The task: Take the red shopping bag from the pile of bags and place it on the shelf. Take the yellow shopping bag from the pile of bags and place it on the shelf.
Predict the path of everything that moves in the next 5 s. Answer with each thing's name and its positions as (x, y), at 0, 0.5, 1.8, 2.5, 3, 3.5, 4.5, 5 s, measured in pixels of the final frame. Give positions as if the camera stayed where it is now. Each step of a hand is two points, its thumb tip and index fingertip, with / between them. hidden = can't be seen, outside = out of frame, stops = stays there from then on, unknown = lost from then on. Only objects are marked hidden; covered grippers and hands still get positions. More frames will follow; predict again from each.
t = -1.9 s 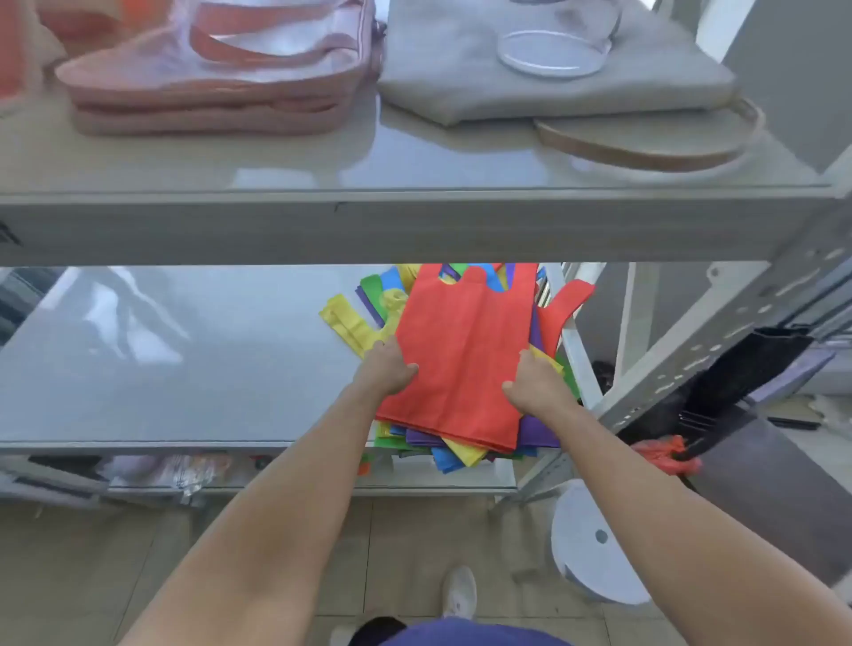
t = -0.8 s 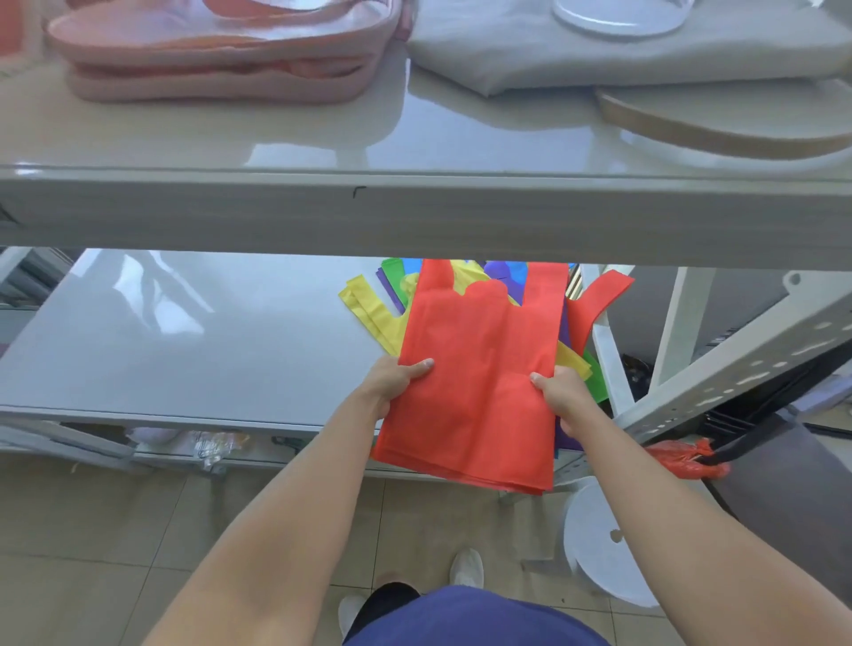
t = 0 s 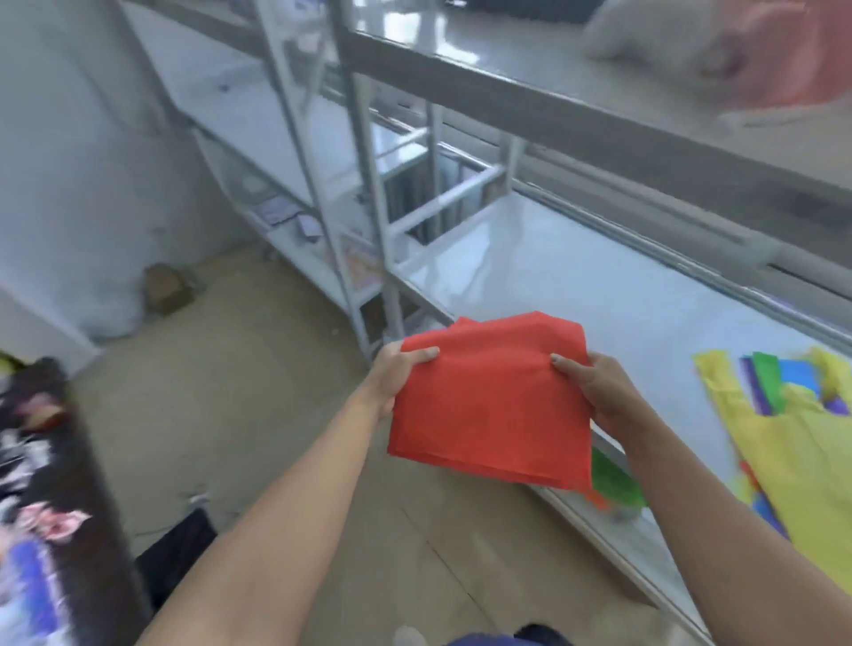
red shopping bag: (493, 393) (310, 310) (219, 144) (281, 95) (300, 138) (291, 135) (286, 143) (286, 143)
left hand: (440, 356)/(443, 351) (250, 283)/(245, 278) (180, 114)/(182, 114) (252, 74)/(258, 73) (275, 125)/(275, 127) (266, 111)/(268, 103) (253, 236)/(273, 210) (342, 326)/(381, 300)
right hand: (549, 362)/(548, 365) (342, 267)/(335, 264) (235, 112)/(233, 111) (288, 85)/(284, 84) (296, 145)/(297, 145) (289, 140)/(298, 143) (198, 262)/(209, 261) (297, 380)/(327, 392)

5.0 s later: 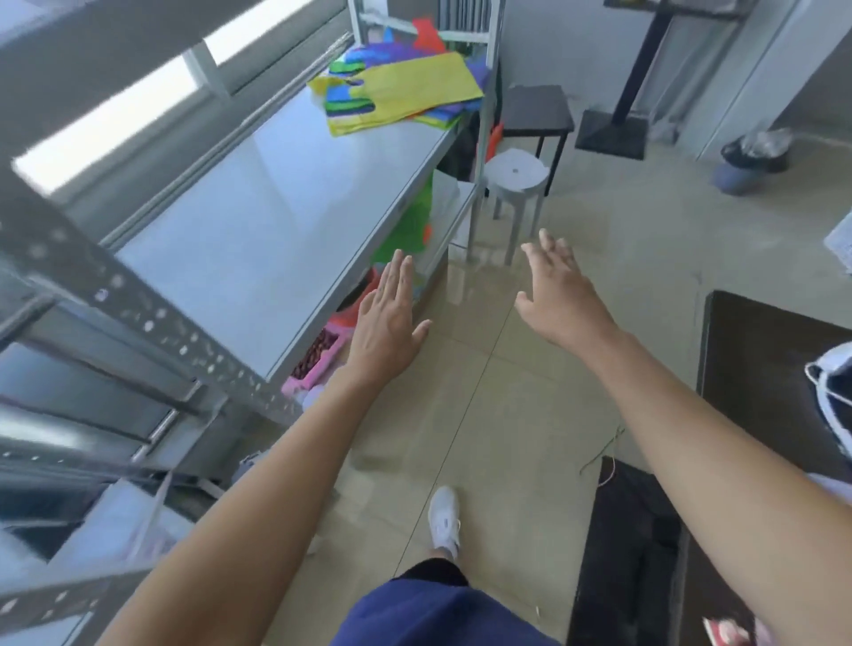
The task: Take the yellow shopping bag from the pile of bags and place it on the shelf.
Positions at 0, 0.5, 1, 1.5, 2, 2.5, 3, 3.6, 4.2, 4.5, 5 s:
yellow shopping bag: (410, 87) (410, 87) (410, 87) (418, 95) (417, 105) (423, 101) (424, 145) (445, 331) outside outside outside
left hand: (426, 320)/(401, 256) (473, 158)/(457, 114) (463, 118)/(444, 92) (442, 96)/(427, 108) (440, 94)/(424, 112) (427, 90)/(431, 98) (426, 129)/(427, 139) (478, 353)/(470, 371) outside outside outside
right hand: (527, 290)/(531, 243) (559, 119)/(554, 96) (498, 69)/(486, 51) (445, 52)/(432, 45) (417, 65)/(415, 62) (432, 63)/(429, 67) (421, 90)/(416, 99) (424, 253)/(410, 275) (246, 623)/(237, 642) outside outside

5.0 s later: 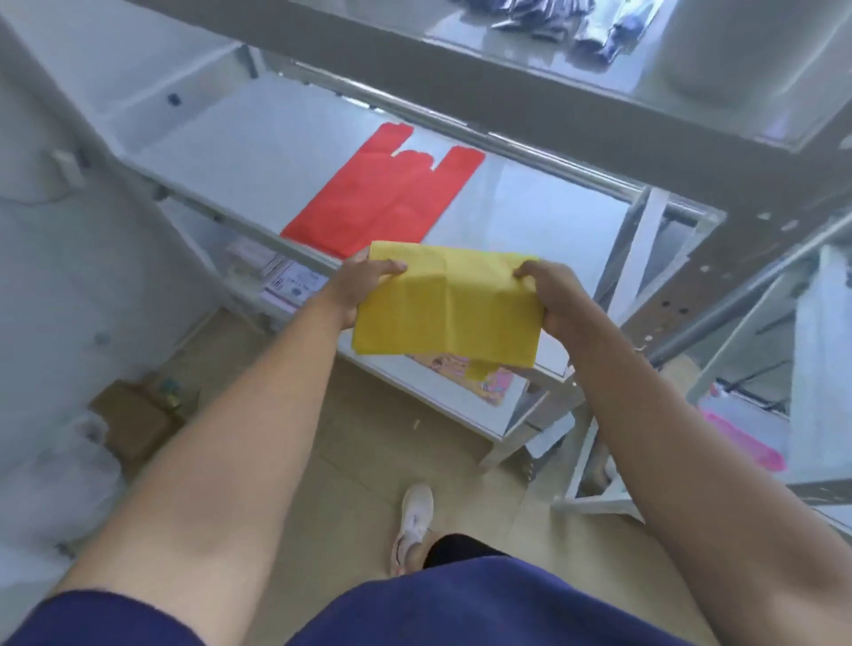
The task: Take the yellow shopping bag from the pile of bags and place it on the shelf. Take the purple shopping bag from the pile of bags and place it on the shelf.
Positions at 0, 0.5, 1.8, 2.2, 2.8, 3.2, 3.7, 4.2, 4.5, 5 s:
yellow shopping bag: (449, 304) (524, 191) (501, 269) stops
left hand: (405, 272)/(403, 263) (467, 177)/(465, 167) (474, 268)/(491, 228) (577, 446)/(636, 399) outside outside outside outside outside outside
right hand: (512, 274)/(511, 271) (580, 191)/(583, 184) (521, 293)/(547, 250) (663, 498)/(740, 452) outside outside unknown

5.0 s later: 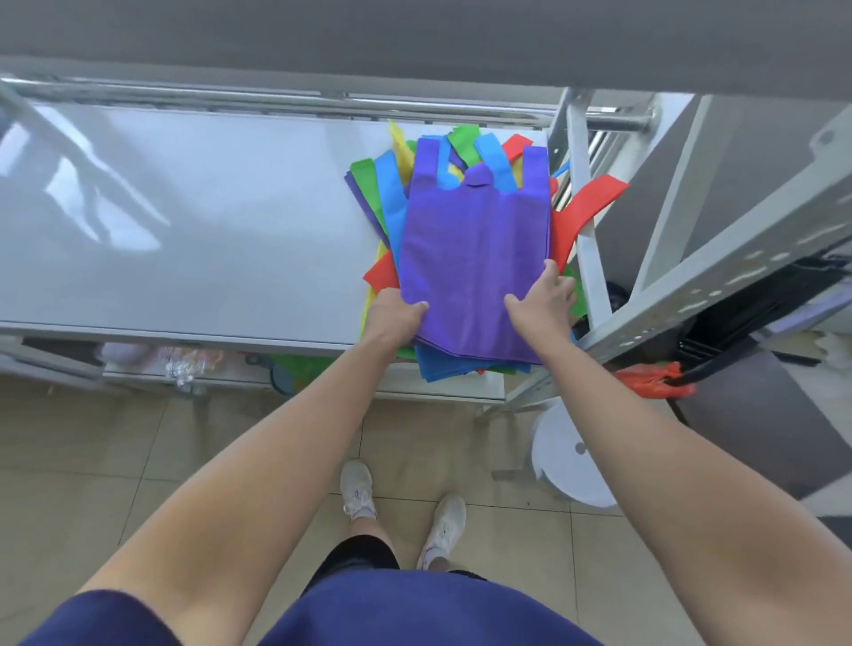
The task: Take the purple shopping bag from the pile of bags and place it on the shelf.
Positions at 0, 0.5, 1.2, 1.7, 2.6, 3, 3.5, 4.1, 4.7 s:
purple shopping bag: (475, 266) (436, 323) (439, 338) (408, 348) (80, 320) (74, 248) (77, 246) (71, 227) (50, 228)
left hand: (421, 302)/(419, 307) (377, 363)/(387, 359) (385, 334)/(399, 339) (350, 361)/(351, 346) outside outside outside outside outside
right hand: (509, 297)/(548, 267) (485, 317)/(509, 341) (502, 351)/(506, 356) (466, 332)/(454, 325) (75, 300)/(82, 297) (81, 226)/(84, 222) (100, 253)/(90, 248) (80, 256)/(114, 234) (62, 256)/(80, 199)

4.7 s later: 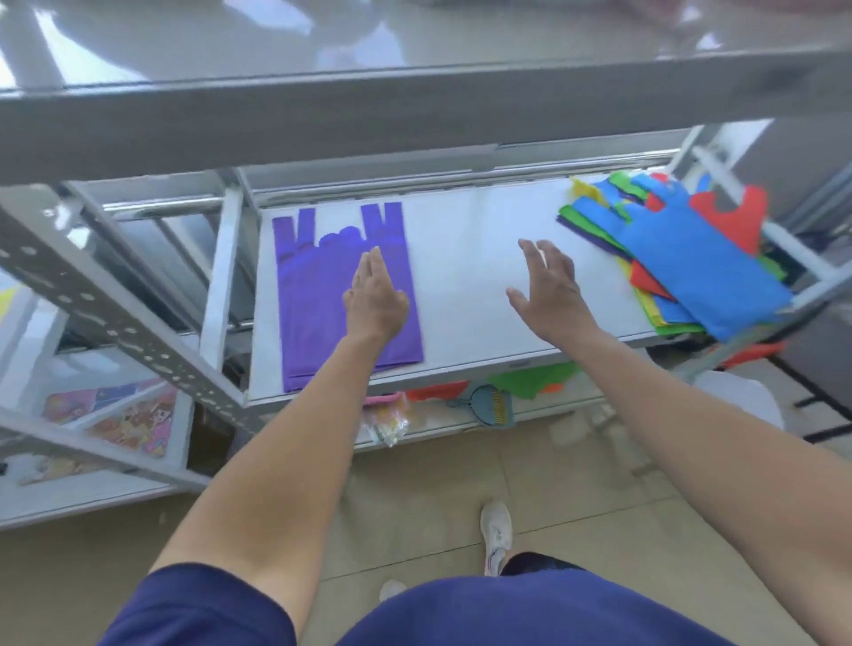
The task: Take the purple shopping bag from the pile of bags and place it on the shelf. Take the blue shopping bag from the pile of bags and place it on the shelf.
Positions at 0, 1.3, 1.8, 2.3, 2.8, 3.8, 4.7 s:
blue shopping bag: (699, 264) (659, 277) (661, 279) (654, 291) (661, 299) (505, 271) (501, 270)
left hand: (394, 293)/(370, 251) (686, 283)/(664, 279) (674, 280)/(658, 283) (689, 304)/(676, 303) (702, 311)/(676, 319) (477, 309)/(454, 291) (461, 315)/(462, 306)
right hand: (513, 290)/(527, 243) (728, 262)/(744, 250) (730, 263)/(734, 263) (727, 282)/(743, 274) (729, 283)/(720, 284) (569, 287)/(560, 280) (568, 298)/(557, 295)

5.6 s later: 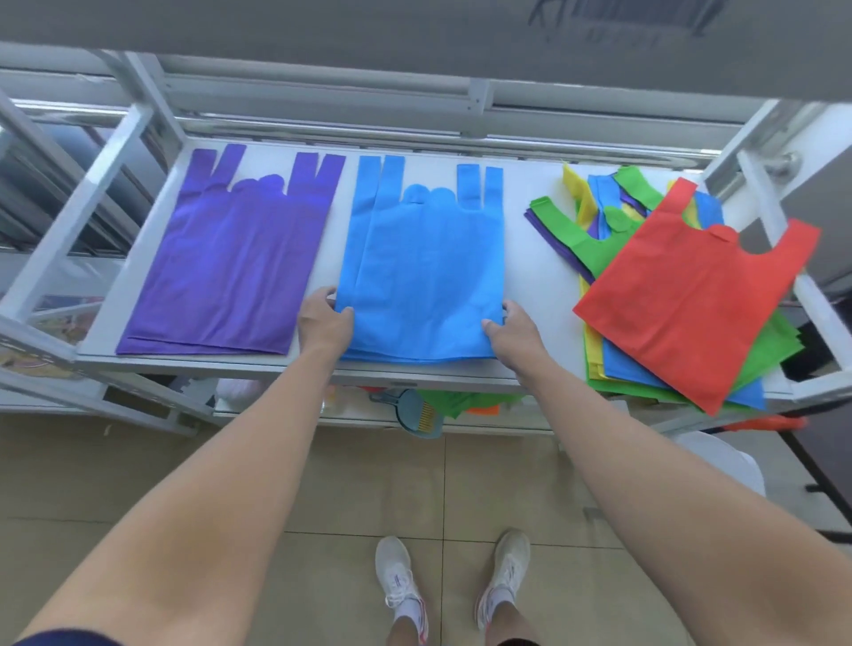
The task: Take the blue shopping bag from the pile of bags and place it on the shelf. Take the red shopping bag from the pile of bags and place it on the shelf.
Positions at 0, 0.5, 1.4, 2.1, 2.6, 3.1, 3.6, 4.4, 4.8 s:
blue shopping bag: (423, 276) (420, 258) (420, 258) (420, 258) (420, 258) hidden hidden hidden hidden
red shopping bag: (690, 304) (690, 304) (616, 329) (441, 348) (15, 582) outside outside outside outside
left hand: (346, 312)/(341, 292) (493, 300)/(498, 274) (626, 332)/(617, 332) (412, 386)/(422, 378) outside outside outside outside outside
right hand: (484, 320)/(489, 308) (663, 329)/(680, 308) (722, 335)/(715, 334) (522, 306)/(498, 292) outside outside outside outside outside

